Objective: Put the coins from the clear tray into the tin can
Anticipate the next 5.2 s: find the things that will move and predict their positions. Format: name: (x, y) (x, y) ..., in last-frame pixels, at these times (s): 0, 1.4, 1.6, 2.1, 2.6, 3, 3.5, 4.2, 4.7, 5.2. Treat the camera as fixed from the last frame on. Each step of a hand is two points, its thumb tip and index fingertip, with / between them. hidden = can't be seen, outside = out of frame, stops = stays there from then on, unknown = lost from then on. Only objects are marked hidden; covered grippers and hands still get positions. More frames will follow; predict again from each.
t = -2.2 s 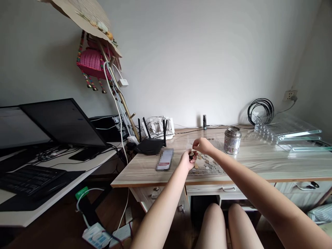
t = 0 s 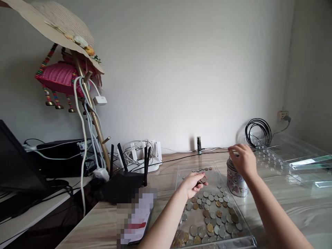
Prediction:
left hand: (205, 174)/(205, 179) (201, 174)/(205, 177) (202, 182)/(206, 179) (205, 177)/(204, 178) (202, 181)/(206, 177) (203, 181)/(206, 176) (203, 175)/(206, 175) (203, 177)/(204, 174) (199, 174)/(203, 174) (197, 178)/(198, 173)
right hand: (228, 153)/(227, 154) (210, 167)/(209, 168) (230, 153)/(230, 154) (227, 155)/(226, 152) (222, 158)/(219, 156) (238, 157)/(237, 156) (206, 174)/(204, 175) (232, 155)/(231, 153) (220, 159)/(218, 158) (237, 158)/(236, 157)

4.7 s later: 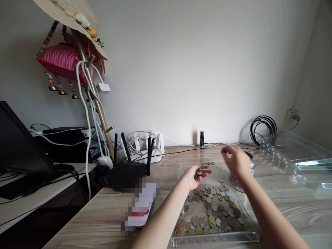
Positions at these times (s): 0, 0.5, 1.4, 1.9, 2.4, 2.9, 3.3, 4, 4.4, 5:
left hand: (202, 167)/(206, 168) (199, 171)/(201, 166) (198, 164)/(204, 165) (195, 160)/(203, 164) (201, 164)/(208, 167) (201, 165)/(207, 166) (198, 163)/(204, 165) (200, 164)/(206, 166) (201, 166)/(206, 166) (197, 159)/(206, 164)
right hand: (225, 154)/(223, 152) (241, 153)/(241, 153) (236, 150)/(236, 150) (207, 169)/(205, 168) (231, 148)/(228, 148) (241, 153)/(243, 154) (237, 148)/(236, 148) (233, 149)/(234, 150) (241, 153)/(244, 155) (229, 150)/(229, 150)

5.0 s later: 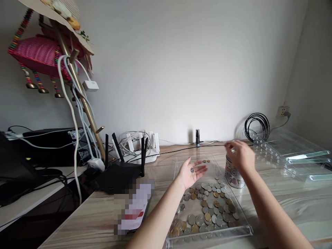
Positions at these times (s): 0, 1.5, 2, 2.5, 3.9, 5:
left hand: (192, 158)/(202, 162) (198, 169)/(191, 162) (204, 187)/(203, 179) unknown
right hand: (224, 148)/(224, 148) (198, 167)/(200, 167) (202, 188)/(197, 184) (222, 221)/(214, 203) (176, 248)/(182, 236) (207, 244)/(200, 233)

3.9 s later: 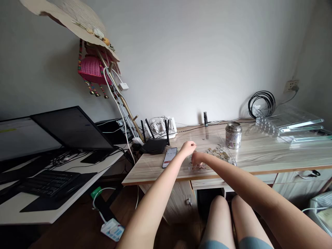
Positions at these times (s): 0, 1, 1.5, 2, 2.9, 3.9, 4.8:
left hand: (196, 146)/(197, 148) (188, 147)/(186, 150) (190, 148)/(190, 146) (188, 148)/(188, 146) (186, 148)/(186, 145) (186, 149)/(187, 146) (188, 149)/(188, 147)
right hand: (192, 171)/(195, 168) (208, 169)/(204, 167) (198, 160)/(196, 157) unknown

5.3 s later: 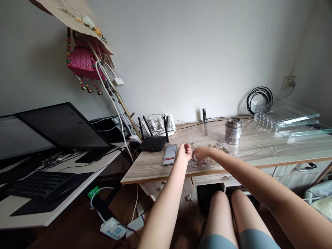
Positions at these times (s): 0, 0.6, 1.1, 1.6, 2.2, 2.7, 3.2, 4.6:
handful of mixed coins: (186, 150) hidden hidden hidden hidden (203, 135) stops
left hand: (186, 144)/(187, 145) (201, 155)/(197, 153) (207, 145)/(204, 147) (203, 149)/(200, 150) (210, 132)/(210, 137) (207, 131)/(209, 134) (206, 130)/(209, 132) (205, 134)/(209, 134)
right hand: (199, 165)/(194, 161) (210, 163)/(208, 160) (223, 153)/(222, 150) unknown

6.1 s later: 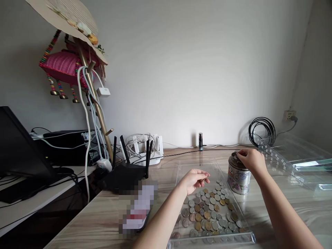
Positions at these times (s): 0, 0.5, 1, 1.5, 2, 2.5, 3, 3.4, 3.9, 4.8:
left hand: (208, 175)/(209, 177) (206, 174)/(206, 175) (205, 173)/(204, 175) (206, 173)/(204, 175) (201, 175)/(204, 173) (204, 172)/(204, 173) (203, 178)/(205, 172) (202, 171)/(205, 172) (201, 171)/(204, 167) (193, 159)/(206, 163)
right hand: (238, 153)/(238, 154) (205, 174)/(202, 172) (240, 157)/(243, 156) (234, 151)/(234, 151) (216, 159)/(214, 160) (231, 153)/(230, 152) (229, 153)/(226, 152) (234, 152)/(234, 150) (214, 162)/(212, 162) (202, 177)/(200, 178)

